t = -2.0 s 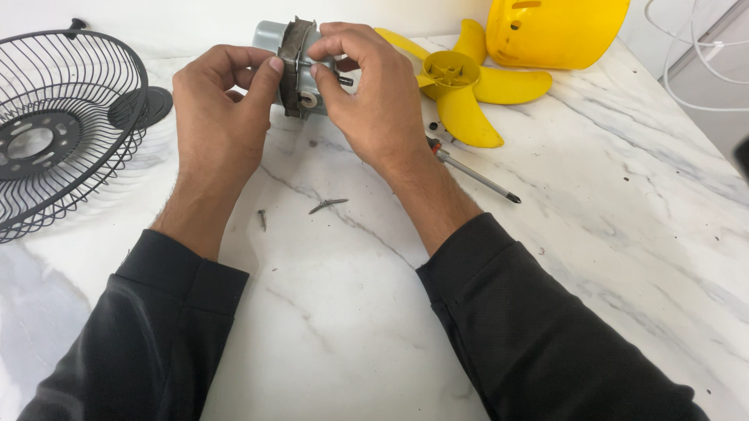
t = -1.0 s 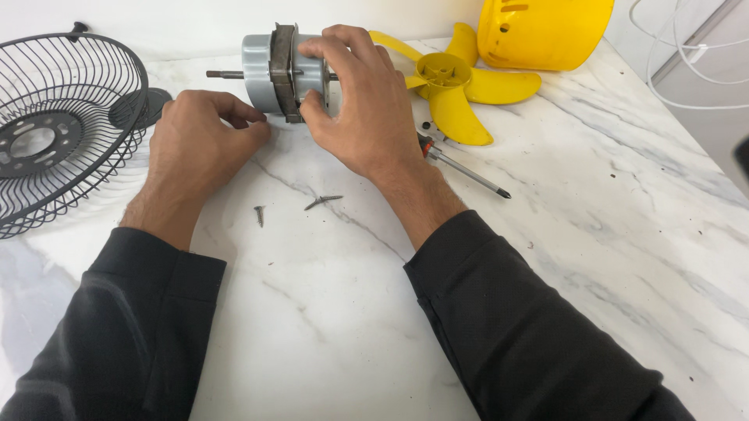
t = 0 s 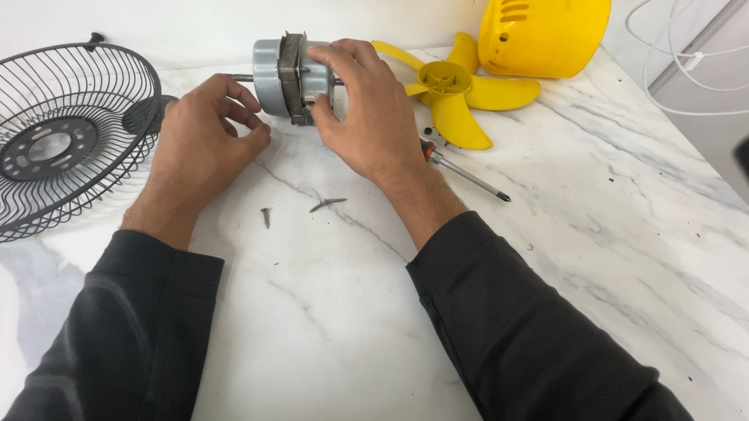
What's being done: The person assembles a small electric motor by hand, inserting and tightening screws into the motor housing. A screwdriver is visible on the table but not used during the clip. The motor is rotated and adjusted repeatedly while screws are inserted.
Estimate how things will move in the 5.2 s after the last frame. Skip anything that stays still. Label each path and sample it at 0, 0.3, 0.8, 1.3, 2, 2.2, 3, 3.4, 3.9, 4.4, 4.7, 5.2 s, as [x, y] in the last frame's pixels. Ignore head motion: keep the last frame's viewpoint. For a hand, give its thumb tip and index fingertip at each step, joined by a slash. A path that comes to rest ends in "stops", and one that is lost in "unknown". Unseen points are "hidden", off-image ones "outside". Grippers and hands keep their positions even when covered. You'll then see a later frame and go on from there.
left hand: [263, 132]/[250, 113] [256, 73]/[222, 71] [286, 70]/[253, 68] [283, 62]/[244, 48] [301, 80]/[269, 68] [295, 73]/[271, 62] [296, 72]/[268, 52] [295, 76]/[276, 57] [290, 74]/[278, 59] [289, 78]/[275, 68] stops
right hand: [322, 102]/[318, 54] [316, 100]/[313, 62] [295, 89]/[296, 63] [308, 74]/[312, 57] [314, 77]/[315, 69] [314, 73]/[317, 68] [310, 73]/[316, 69] [309, 73]/[313, 74] [306, 83]/[315, 82] [303, 85]/[314, 79] [302, 81]/[307, 79] [305, 82]/[303, 44]

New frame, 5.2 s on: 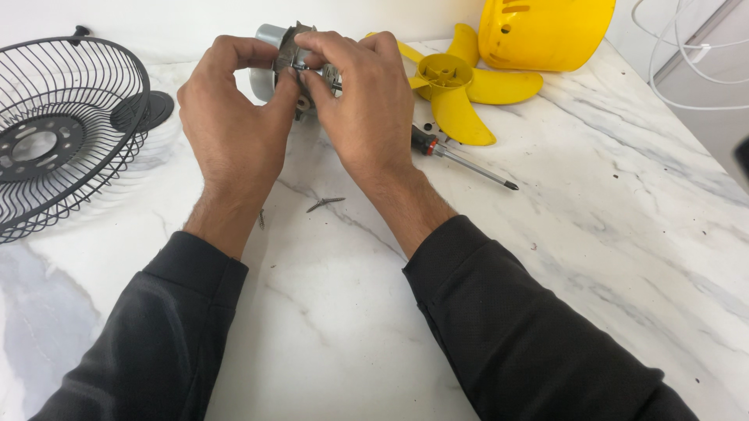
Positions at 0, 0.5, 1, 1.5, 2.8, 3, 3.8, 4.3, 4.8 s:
left hand: [288, 71]/[270, 61] [286, 72]/[263, 62] [280, 74]/[257, 58] [279, 76]/[249, 57] [296, 76]/[267, 50] [290, 77]/[264, 43] [297, 70]/[261, 44] [298, 78]/[263, 46] [299, 85]/[259, 44]
right hand: [303, 76]/[301, 36] [303, 79]/[306, 36] [303, 76]/[311, 64] [303, 78]/[305, 63] [298, 85]/[315, 71] [298, 89]/[312, 73] [303, 80]/[313, 70] [327, 77]/[314, 71] [325, 79]/[318, 52]

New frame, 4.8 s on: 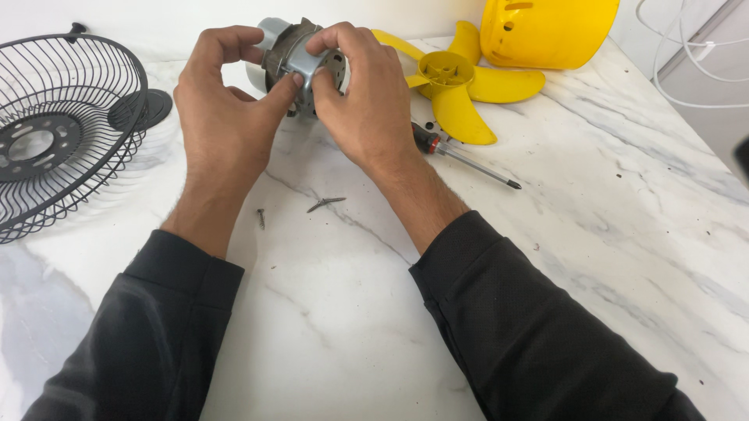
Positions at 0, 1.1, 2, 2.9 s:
gray metal electric motor: [296, 67] [304, 79] stops
left hand: [297, 83]/[255, 41] [284, 92]/[263, 46] [284, 90]/[266, 56] [284, 90]/[265, 55]
right hand: [323, 76]/[316, 49] [292, 76]/[308, 41] stops

